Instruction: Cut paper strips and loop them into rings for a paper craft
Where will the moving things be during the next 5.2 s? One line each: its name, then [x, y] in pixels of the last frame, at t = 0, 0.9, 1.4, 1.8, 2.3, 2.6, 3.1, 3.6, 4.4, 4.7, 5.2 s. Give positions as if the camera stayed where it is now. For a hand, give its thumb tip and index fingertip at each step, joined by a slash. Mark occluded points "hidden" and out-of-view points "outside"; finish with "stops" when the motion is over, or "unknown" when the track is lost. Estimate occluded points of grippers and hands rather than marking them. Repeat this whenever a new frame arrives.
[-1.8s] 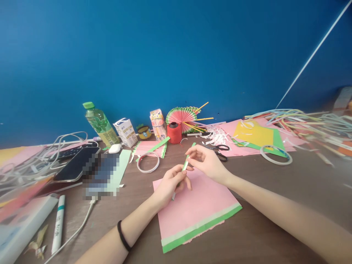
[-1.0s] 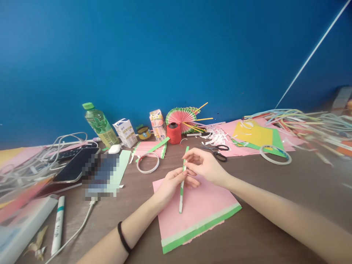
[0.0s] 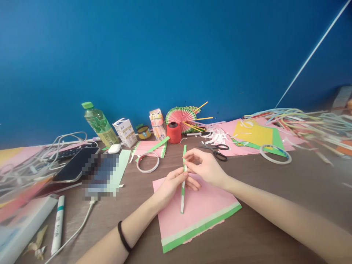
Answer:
green paper strip with white tape patches: [183, 181] [184, 183] [183, 182] [181, 178] [184, 170] [185, 171] [183, 177] stops
white double-sided tape roll: [148, 162] [148, 162] [148, 162] [148, 162] [148, 162] [143, 156] [174, 158] [175, 161] [171, 160] stops
left hand: [190, 171]/[198, 172] [188, 170]/[196, 176] [187, 168]/[194, 176] [187, 168]/[194, 176] [164, 162]/[169, 161] [155, 163]/[154, 164] [177, 168]/[179, 168] [179, 175]/[183, 159] [177, 172]/[184, 158] [176, 170]/[181, 157] [175, 170]/[183, 165]
right hand: [187, 163]/[185, 160] [189, 162]/[181, 153] [184, 168]/[186, 170] [185, 164]/[190, 170] [188, 159]/[190, 161] [190, 164]/[194, 144] [192, 165]/[182, 152] [189, 168]/[179, 152] [188, 172]/[178, 155] [188, 172]/[177, 162] [186, 168]/[187, 170]

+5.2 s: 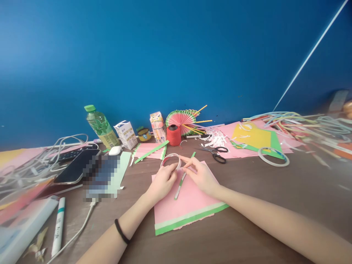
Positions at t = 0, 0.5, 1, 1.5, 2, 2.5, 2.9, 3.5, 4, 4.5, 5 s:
green paper strip with white tape patches: [183, 178] [183, 178] [181, 174] [185, 181] [204, 190] [189, 165] [178, 169] [179, 170] stops
white double-sided tape roll: [171, 163] [170, 162] [158, 159] [156, 160] [157, 163] stops
left hand: [175, 172]/[183, 167] [172, 171]/[180, 167] [166, 164]/[167, 165] [164, 166]/[166, 162] [176, 168]/[177, 174] [171, 165]/[171, 168] [176, 169]/[176, 171] [177, 170]/[177, 173] stops
right hand: [186, 169]/[187, 171] [186, 171]/[189, 173] [196, 159]/[190, 150] [193, 161]/[186, 150] [185, 171]/[181, 160] [188, 159]/[189, 160] [181, 170]/[184, 170] [182, 170]/[189, 169] stops

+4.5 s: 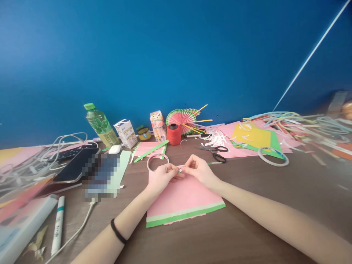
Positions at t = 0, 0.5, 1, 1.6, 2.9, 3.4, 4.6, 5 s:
green paper strip with white tape patches: [181, 170] [181, 171] [182, 168] [183, 169] [184, 167] [186, 166] [180, 159] [179, 159]
left hand: [179, 169]/[178, 173] [180, 169]/[178, 173] [180, 172]/[178, 172] [181, 172]/[184, 171] [180, 171]/[183, 170] [179, 168]/[178, 173] [181, 171]/[185, 174] [180, 171]/[184, 175]
right hand: [183, 168]/[189, 168] [183, 169]/[188, 169] [185, 165]/[186, 167] [186, 164]/[188, 167] [186, 165]/[182, 162] [188, 163]/[185, 163] [185, 172]/[182, 174] [185, 172]/[181, 173]

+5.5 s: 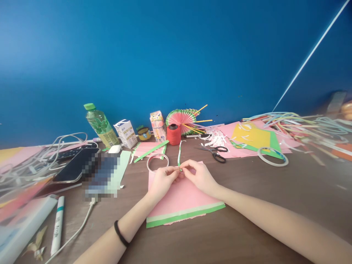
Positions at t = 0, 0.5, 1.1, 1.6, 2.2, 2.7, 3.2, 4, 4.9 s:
left hand: [180, 171]/[184, 173] [180, 171]/[182, 176] [175, 165]/[182, 171] [179, 165]/[181, 171] [178, 169]/[179, 171] [178, 170]/[179, 169] [180, 172]/[181, 168] [179, 171]/[183, 174] [178, 175]/[185, 173]
right hand: [185, 170]/[181, 171] [188, 162]/[186, 164] [192, 158]/[191, 161] [188, 164]/[188, 167] [201, 144]/[199, 146] [214, 139]/[214, 142] [183, 166]/[177, 163] [182, 170]/[177, 170] [184, 173]/[177, 172]

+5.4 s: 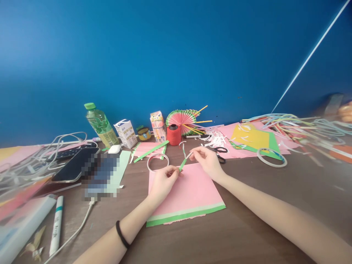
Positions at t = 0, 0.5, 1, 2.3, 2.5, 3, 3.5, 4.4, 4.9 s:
green paper strip with white tape patches: [183, 162] [181, 162] [181, 161] [177, 184] [177, 185] [177, 189] stops
right hand: [194, 153]/[191, 153] [224, 135]/[221, 141] [199, 148]/[195, 148] [185, 167]/[180, 168] [185, 168]/[181, 171] stops

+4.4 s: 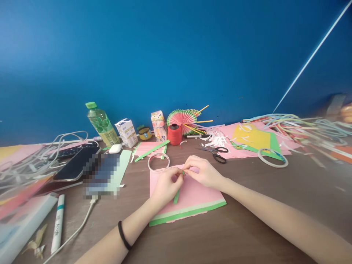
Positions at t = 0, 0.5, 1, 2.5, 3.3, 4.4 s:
green paper strip with white tape patches: [178, 191] [178, 191] [180, 185] [169, 176] [155, 156] [179, 164]
left hand: [181, 177]/[186, 179] [180, 177]/[185, 179] [180, 177]/[185, 179] [163, 155]/[165, 157] [158, 150]/[162, 145] [172, 174]/[173, 176]
right hand: [186, 170]/[185, 174] [187, 169]/[184, 172] [193, 158]/[191, 161] [192, 184]/[185, 173] [190, 159]/[187, 165] [197, 148]/[196, 150]

